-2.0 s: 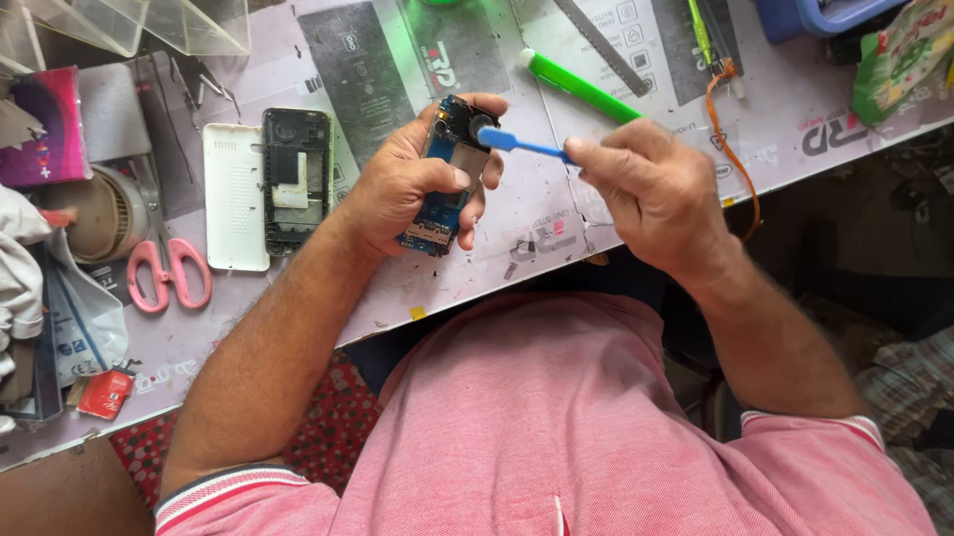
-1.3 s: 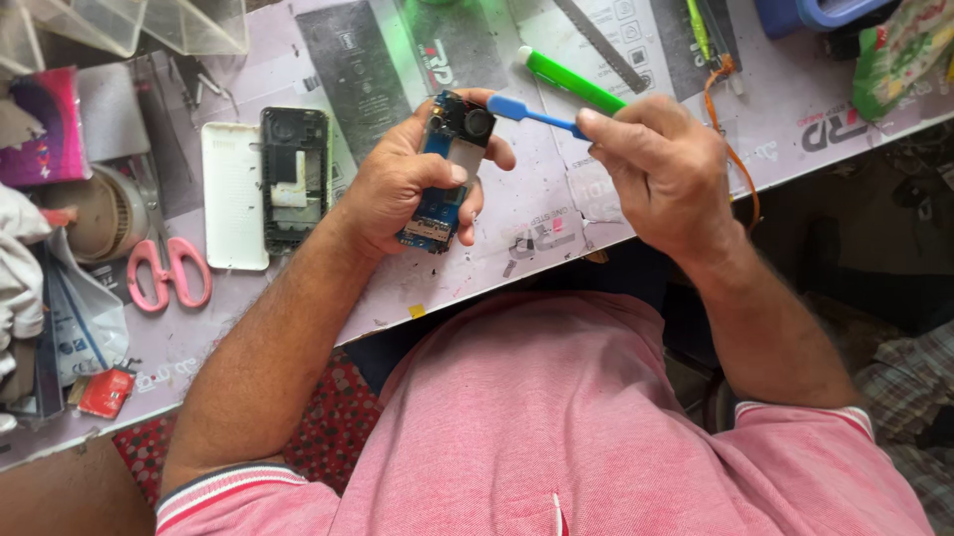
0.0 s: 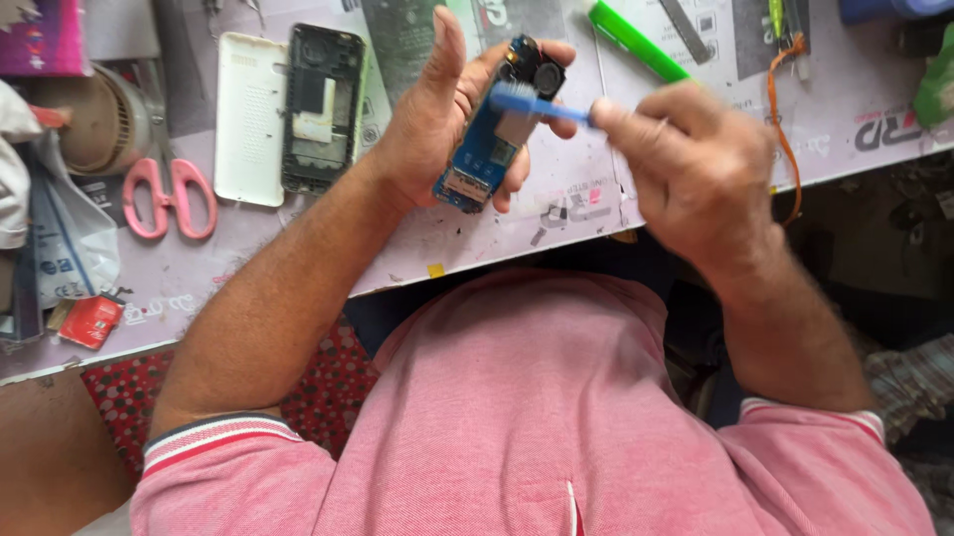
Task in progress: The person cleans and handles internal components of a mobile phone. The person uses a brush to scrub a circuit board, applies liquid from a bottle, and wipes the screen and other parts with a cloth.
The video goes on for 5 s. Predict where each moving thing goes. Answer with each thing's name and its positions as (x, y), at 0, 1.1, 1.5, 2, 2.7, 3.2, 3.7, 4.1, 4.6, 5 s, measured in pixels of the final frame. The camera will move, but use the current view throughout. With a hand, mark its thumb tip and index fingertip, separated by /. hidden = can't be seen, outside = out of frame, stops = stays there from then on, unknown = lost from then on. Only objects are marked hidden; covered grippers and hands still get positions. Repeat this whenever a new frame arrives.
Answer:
blue phone circuit board: (498, 125) (476, 101) (466, 89) (471, 88) (484, 94) (503, 98) (508, 117) (509, 112) (509, 110) (501, 108)
blue toothbrush: (584, 119) (566, 153) (536, 158) (547, 171) (559, 166) (585, 117) (560, 156) (561, 138) (554, 151) (552, 139)
left hand: (425, 17)/(567, 49) (461, 14)/(501, 50) outside/(491, 41) outside/(492, 41) (422, 3)/(517, 45) outside/(549, 38) (464, 0)/(561, 46) (472, 0)/(564, 47) outside/(562, 40) outside/(557, 40)
right hand: (603, 140)/(574, 123) (578, 177)/(565, 151) (562, 178)/(543, 160) (570, 182)/(546, 168) (570, 180)/(551, 155) (601, 141)/(585, 127) (604, 140)/(585, 125) (596, 145)/(578, 121) stops

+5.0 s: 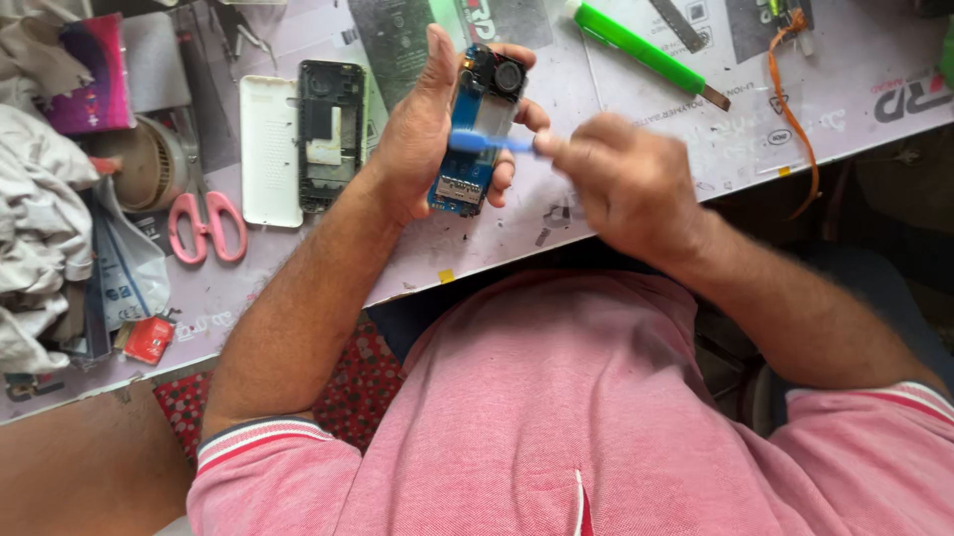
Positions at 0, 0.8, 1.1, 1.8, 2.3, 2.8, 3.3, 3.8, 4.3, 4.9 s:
blue toothbrush: (531, 149) (537, 146) (578, 129) (559, 186) (524, 186) (516, 191) (542, 178) (538, 183) (564, 173) (539, 200)
left hand: (417, 30)/(527, 54) (421, 37)/(529, 55) (421, 40)/(527, 56) (441, 43)/(501, 75) (444, 45)/(492, 78) (444, 55)/(495, 90) (455, 58)/(499, 93) (454, 58)/(496, 93) (440, 54)/(494, 92) (441, 55)/(501, 91)
right hand: (570, 145)/(547, 127) (580, 142)/(555, 124) (582, 150)/(567, 139) (564, 186)/(539, 170) (561, 183)/(527, 175) (568, 186)/(533, 179) (575, 193)/(542, 185) (584, 176)/(541, 170) (590, 177)/(564, 169) (578, 182)/(553, 175)

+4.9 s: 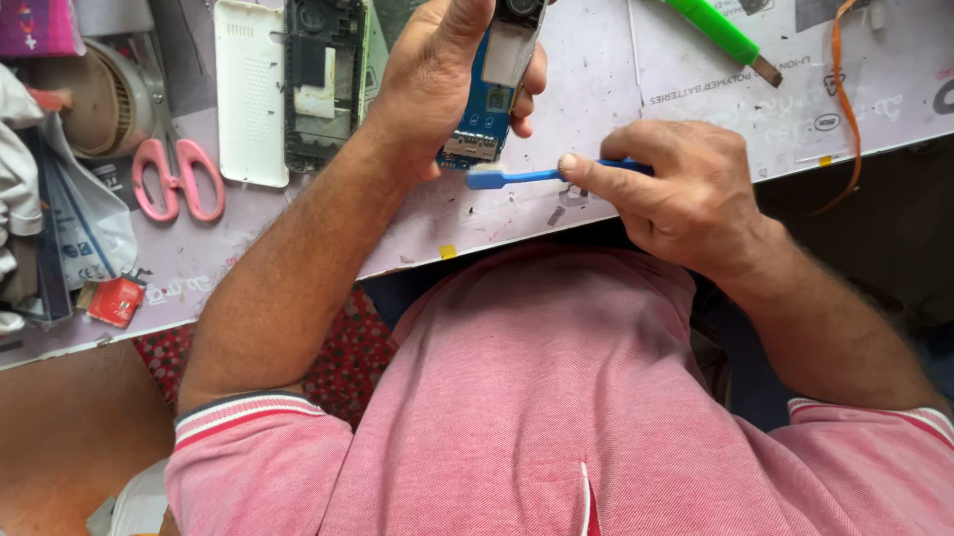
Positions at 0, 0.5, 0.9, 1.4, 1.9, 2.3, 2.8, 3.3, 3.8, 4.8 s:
blue phone circuit board: (495, 77) (487, 76) (501, 67) (489, 72) (490, 80) (491, 82) (495, 84) (488, 87) (492, 89) (479, 88)
blue toothbrush: (559, 173) (551, 134) (546, 134) (551, 109) (590, 53) (590, 61) (648, 46) (581, 58) (633, 52) (601, 54)
left hand: outside/(525, 44) outside/(525, 12) outside outside (520, 97)/(556, 12) (498, 100)/(547, 20) (499, 119)/outside (501, 119)/(560, 10) (498, 113)/(548, 5) (495, 103)/outside
right hand: (603, 154)/(577, 145) (588, 139)/(560, 126) (595, 117)/(559, 102) (604, 104)/(582, 86) (634, 66)/(610, 49) (642, 57)/(625, 38) (638, 71)/(657, 29) (611, 78)/(599, 48) (638, 71)/(662, 24) (618, 83)/(641, 30)

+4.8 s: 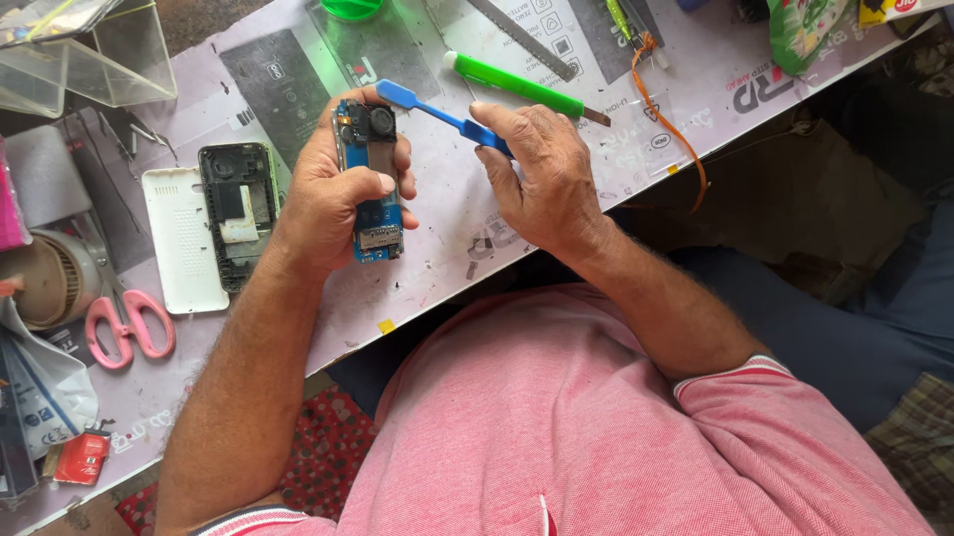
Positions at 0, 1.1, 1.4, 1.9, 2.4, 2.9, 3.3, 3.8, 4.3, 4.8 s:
blue phone circuit board: (370, 176) (397, 142) (390, 132) (383, 167) (370, 157) (375, 161) (383, 163) stops
blue toothbrush: (468, 128) (488, 106) (488, 106) (488, 106) (488, 106) (491, 94) (476, 178) (464, 172) (470, 163) (468, 190)
left hand: (385, 184)/(384, 94) (401, 148)/(400, 89) (402, 130)/(397, 55) (384, 138)/(394, 79) (351, 101)/(393, 74) (349, 100)/(398, 77) (355, 94)/(404, 83) (356, 92)/(404, 84) (360, 95)/(411, 85) (361, 93)/(413, 88)
right hand: (480, 149)/(479, 108) (517, 228)/(536, 229) (485, 261)/(646, 276) (476, 179)/(493, 142) (484, 261)/(526, 208) (503, 119)/(517, 106) (503, 185)/(481, 171) (486, 180)/(473, 166) (485, 183)/(470, 168) (494, 182)/(473, 170)

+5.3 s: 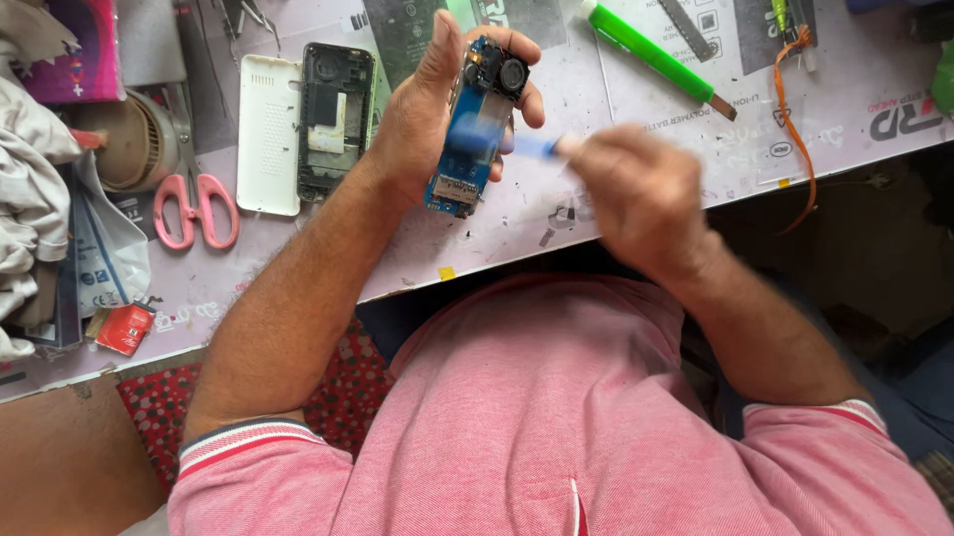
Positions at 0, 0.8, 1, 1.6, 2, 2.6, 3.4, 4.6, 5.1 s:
blue toothbrush: (547, 149) (627, 113) (626, 106) (607, 116) stops
green utility knife: (657, 58) (657, 58) (657, 58) (671, 42) (661, 28) (583, 211) (572, 184) stops
left hand: (435, 20)/(536, 55) (410, 18)/(521, 38) (420, 20)/(528, 38) (452, 24)/(513, 22) (467, 30)/(529, 36) (470, 34)/(540, 45) (475, 47)/(535, 59) stops
right hand: (577, 160)/(564, 141) (630, 129)/(652, 108) (635, 124)/(648, 108) (664, 90)/(679, 57) (707, 62)/(695, 11) (604, 219)/(606, 171) (555, 194)/(549, 167) (542, 202)/(540, 177) (549, 195)/(543, 168)

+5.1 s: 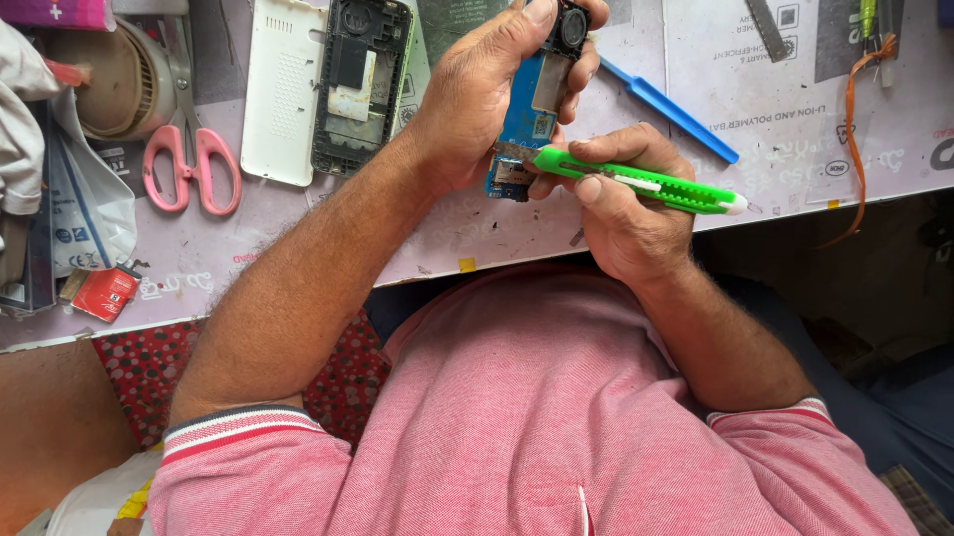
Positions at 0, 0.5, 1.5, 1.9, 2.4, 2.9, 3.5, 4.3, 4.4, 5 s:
blue phone circuit board: (535, 103) (535, 101) (516, 110) (513, 103) (516, 101) (521, 95) (510, 98) stops
blue toothbrush: (662, 104) (662, 104) (662, 104) (662, 104) (662, 104) (662, 104) (646, 105) (610, 169) (584, 161) (577, 158)
green utility knife: (626, 180) (639, 171) (673, 339) (846, 178) (715, 69) (690, 25) stops
left hand: (530, 3)/(593, 24) outside/(590, 11) (501, 21)/(549, 63) outside/(556, 47) outside/(570, 27) outside/(586, 3) outside/(573, 11) outside/(581, 13) outside/(581, 16) outside/(572, 19)
right hand: (587, 185)/(584, 154) (614, 178)/(610, 146) (638, 313)/(634, 306) (725, 184)/(736, 166) (693, 57)/(701, 70) (691, 93)/(735, 76) (669, 133)/(688, 116) (628, 185)/(622, 150) (609, 177)/(594, 146) (607, 165)/(567, 153)

